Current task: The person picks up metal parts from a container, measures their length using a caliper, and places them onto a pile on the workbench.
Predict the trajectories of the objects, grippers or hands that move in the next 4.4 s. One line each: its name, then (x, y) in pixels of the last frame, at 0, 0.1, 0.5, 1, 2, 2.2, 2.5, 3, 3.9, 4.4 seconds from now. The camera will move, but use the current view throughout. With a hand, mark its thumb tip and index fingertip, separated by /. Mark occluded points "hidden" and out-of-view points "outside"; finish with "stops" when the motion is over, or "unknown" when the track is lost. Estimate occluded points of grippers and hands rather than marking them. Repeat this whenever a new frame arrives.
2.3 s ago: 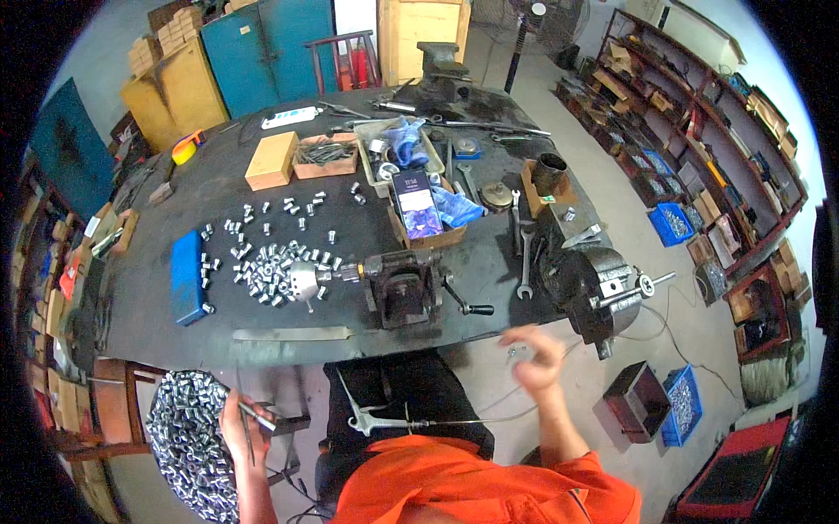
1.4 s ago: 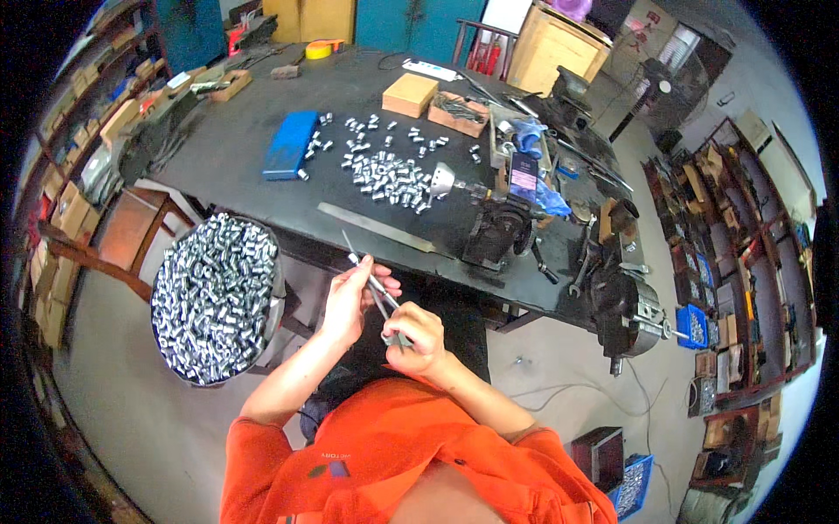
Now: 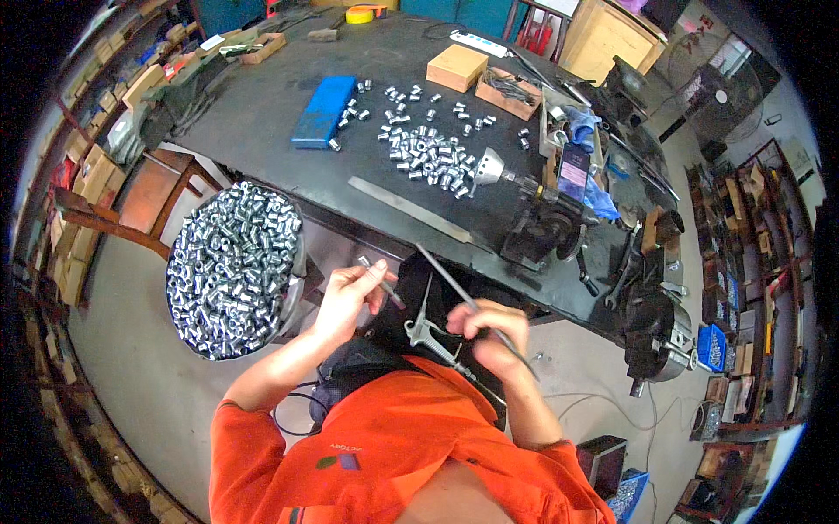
thin dark hand file: (472, 304) (448, 293) (446, 317) (439, 308) (444, 320) (443, 319) (438, 316) (441, 314) (449, 310) (449, 325)
cylindrical steel plug gauge: (381, 282) (394, 289) (419, 303) (417, 300) (418, 305) (417, 304) (416, 302) (420, 298) (433, 303) (433, 324)
small shiny metal sleeve: hidden hidden hidden hidden hidden hidden (311, 225) (404, 286) (393, 277) (386, 275)
left hand: (380, 263)/(392, 283) (396, 271)/(405, 290) (413, 285)/(420, 292) (410, 287)/(416, 288) (291, 229)/(288, 225) (292, 227)/(285, 228) (310, 226)/(302, 227) (397, 279)/(403, 281) (404, 289)/(403, 276) (383, 283)/(389, 266)
right hand: (465, 350)/(473, 337) (447, 327)/(459, 320) (430, 327)/(443, 330) (426, 320)/(436, 321) (426, 325)/(434, 329) (426, 325)/(434, 329) (425, 324)/(433, 328) (431, 328)/(438, 324) (442, 329)/(457, 327) (446, 351)/(464, 345)

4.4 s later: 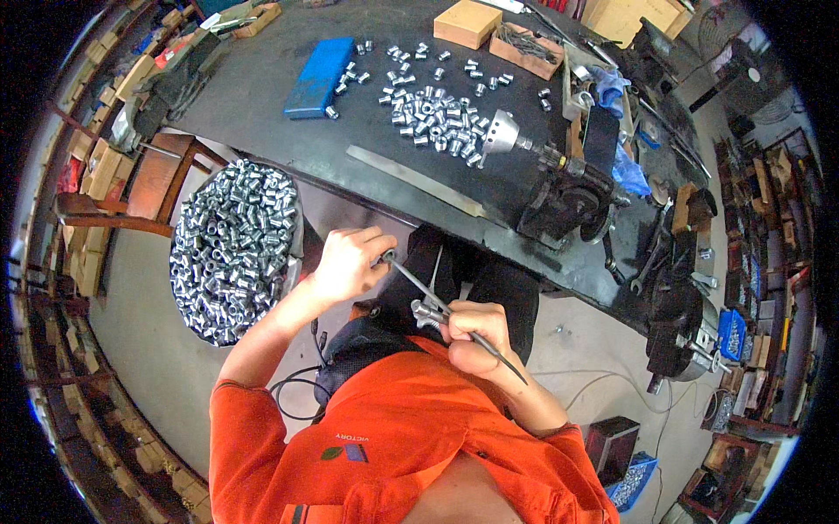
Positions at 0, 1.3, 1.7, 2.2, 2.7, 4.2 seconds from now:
thin dark hand file: (454, 316) (459, 292) (475, 307) (458, 300) (463, 291) (462, 308)
cylindrical steel plug gauge: (435, 314) (457, 298) (463, 303) (434, 293) (437, 281) (435, 302)
small shiny metal sleeve: hidden hidden (285, 184) (390, 263) (404, 269) (403, 257)
left hand: (384, 264)/(391, 246) (281, 192)/(275, 181) (292, 191)/(283, 189) (391, 275)/(393, 256) (406, 283)/(409, 264) (397, 265)/(405, 248)
right hand: (449, 346)/(470, 339) (467, 322)/(480, 322) (473, 326)/(486, 328) (446, 320)/(465, 318) (445, 316)/(462, 311) (452, 331)/(471, 327)

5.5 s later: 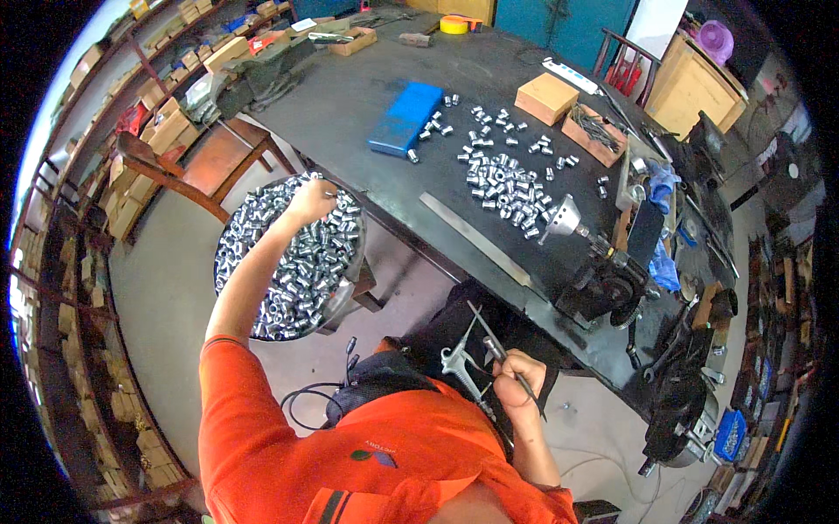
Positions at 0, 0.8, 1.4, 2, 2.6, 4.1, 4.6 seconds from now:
thin dark hand file: (503, 354) (505, 364) (493, 364) (485, 360) (499, 373) (509, 364) (508, 369)
cylindrical steel plug gauge: (496, 351) (495, 360) (470, 350) (469, 346) (481, 366) (500, 360) (497, 363)
small shiny metal sleeve: hidden (340, 193) (440, 318) (455, 328) (431, 303) hidden hidden
left hand: (334, 199)/(336, 197) (346, 209)/(340, 203) (444, 297)/(447, 317) (459, 334)/(466, 321) (430, 309)/(440, 296) (369, 198)/(374, 193) (359, 209)/(354, 208)
right hand: (499, 374)/(513, 378) (498, 377)/(511, 384) (475, 379)/(492, 378) (470, 376)/(482, 372) (490, 395)/(509, 392) (509, 379)/(513, 388) (494, 385)/(510, 389)

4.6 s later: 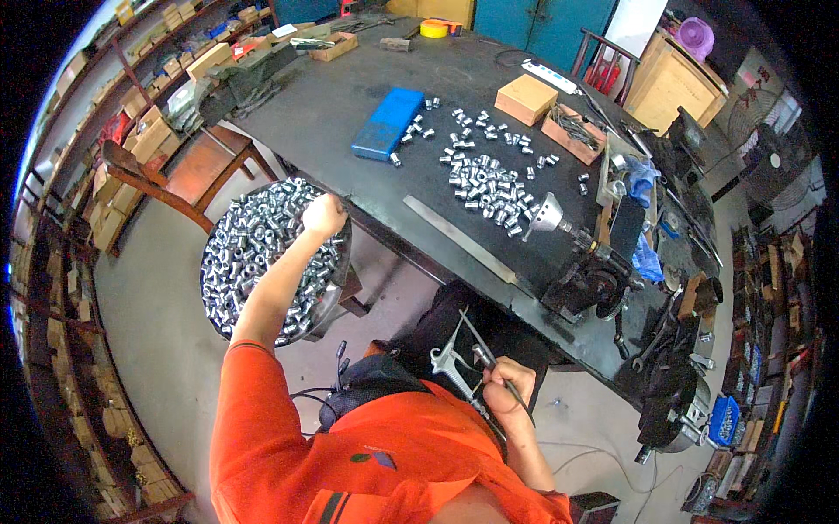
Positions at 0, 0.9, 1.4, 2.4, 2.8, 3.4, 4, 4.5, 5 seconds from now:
thin dark hand file: (497, 365) (483, 365) (487, 366) (494, 371) (475, 380) (500, 364) (485, 368) stops
cylindrical steel plug gauge: (486, 360) (468, 358) (468, 355) (476, 364) (451, 372) (482, 359) (471, 363) stops
small shiny metal sleeve: hidden (370, 234) (431, 331) (428, 314) (424, 315) (482, 232) hidden hidden hidden
left hand: (342, 214)/(338, 213) (361, 232)/(369, 225) (428, 314)/(436, 334) (430, 325)/(437, 312) (422, 320)/(430, 306) (477, 238)/(482, 225) (347, 180)/(355, 167) (253, 225)/(250, 220) (250, 224)/(246, 218)
right hand: (485, 382)/(500, 386) (474, 380)/(488, 381) (472, 384)/(488, 383) (483, 393)/(500, 391) (462, 403)/(482, 396) (491, 383)/(503, 387) (477, 386)/(490, 388) stops

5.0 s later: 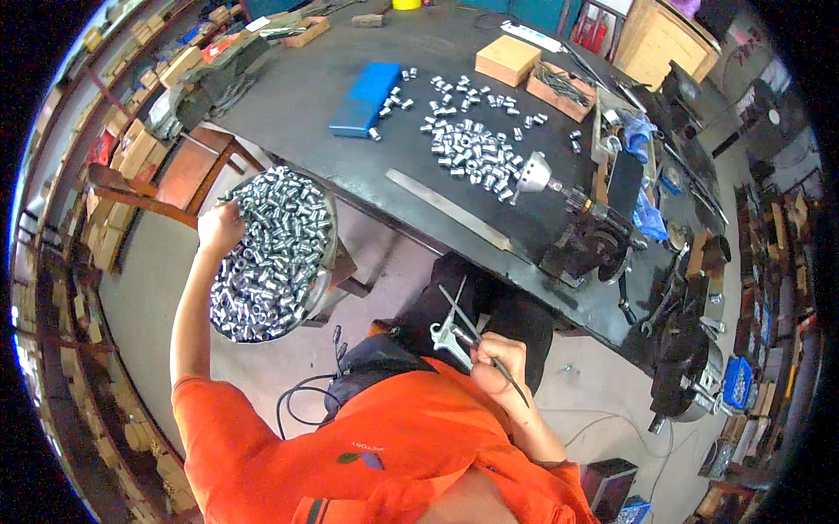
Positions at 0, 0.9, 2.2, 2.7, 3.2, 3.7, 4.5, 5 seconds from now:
cylindrical steel plug gauge: (468, 339) (463, 330) (452, 345) (472, 338) (479, 338) (482, 337) (473, 343) (458, 322)
small shiny metal sleeve: (225, 202) (435, 308) (424, 292) (443, 247) (489, 123) hidden hidden hidden
small shiny metal sleeve: hidden hidden hidden hidden hidden hidden (349, 244) (425, 289)
left hand: (239, 219)/(234, 214) (433, 290)/(439, 312) (422, 300)/(431, 284) (443, 253)/(448, 238) (485, 136)/(483, 122) (292, 226)/(300, 210) (347, 235)/(349, 237) (428, 272)/(434, 287)
right hand: (472, 363)/(489, 363) (466, 363)/(485, 356) (461, 377)/(484, 370) (479, 364)/(498, 366) (490, 360)/(506, 365) (485, 358)/(501, 364) (483, 363)/(497, 366) (464, 356)/(483, 352)

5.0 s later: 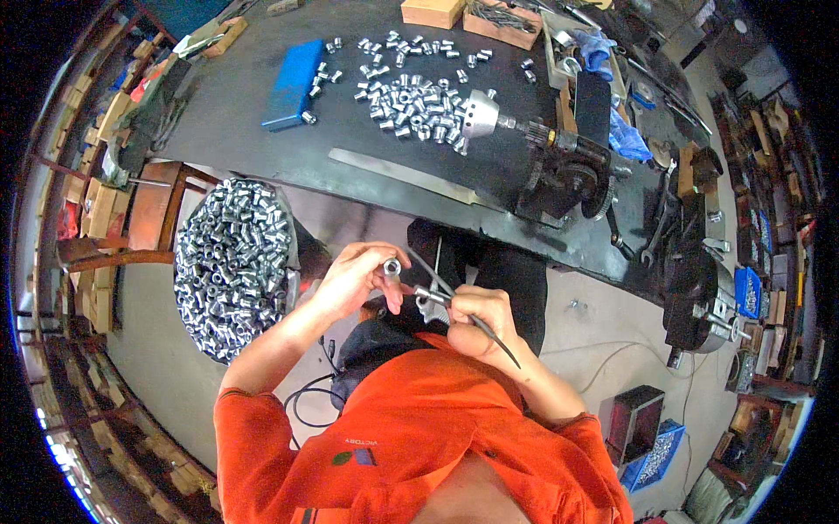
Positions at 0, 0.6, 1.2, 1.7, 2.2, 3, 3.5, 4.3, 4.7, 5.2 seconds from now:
thin dark hand file: (463, 303) (461, 301) (474, 317) (460, 306) (493, 300) (479, 303) (483, 306) (475, 304) (456, 312) (449, 302)
cylindrical steel plug gauge: (435, 296) (437, 291) (455, 323) (425, 290) (478, 297) (466, 301) (468, 301) (462, 305) (430, 310) (421, 298)
small shiny metal sleeve: (392, 269) (416, 277) (393, 250) (418, 256) (423, 92) hidden hidden hidden hidden hidden
small shiny metal sleeve: hidden hidden hidden hidden hidden hidden (263, 243) (267, 245) (359, 283) (391, 287)
left hand: (390, 250)/(401, 264) (422, 284)/(423, 269) (393, 256)/(399, 239) (411, 263)/(418, 242) (433, 105)/(427, 87) (257, 247)/(254, 233) (266, 252)/(261, 240) (272, 248)/(263, 247) (352, 270)/(359, 268) (392, 273)/(396, 283)
right hand: (450, 331)/(469, 323) (448, 326)/(464, 316) (477, 348)/(498, 344) (447, 322)/(464, 316) (487, 317)/(500, 323) (477, 324)/(492, 323) (476, 323)/(494, 324) (474, 325)/(490, 326) (450, 338)/(467, 331) (442, 333)/(457, 324)

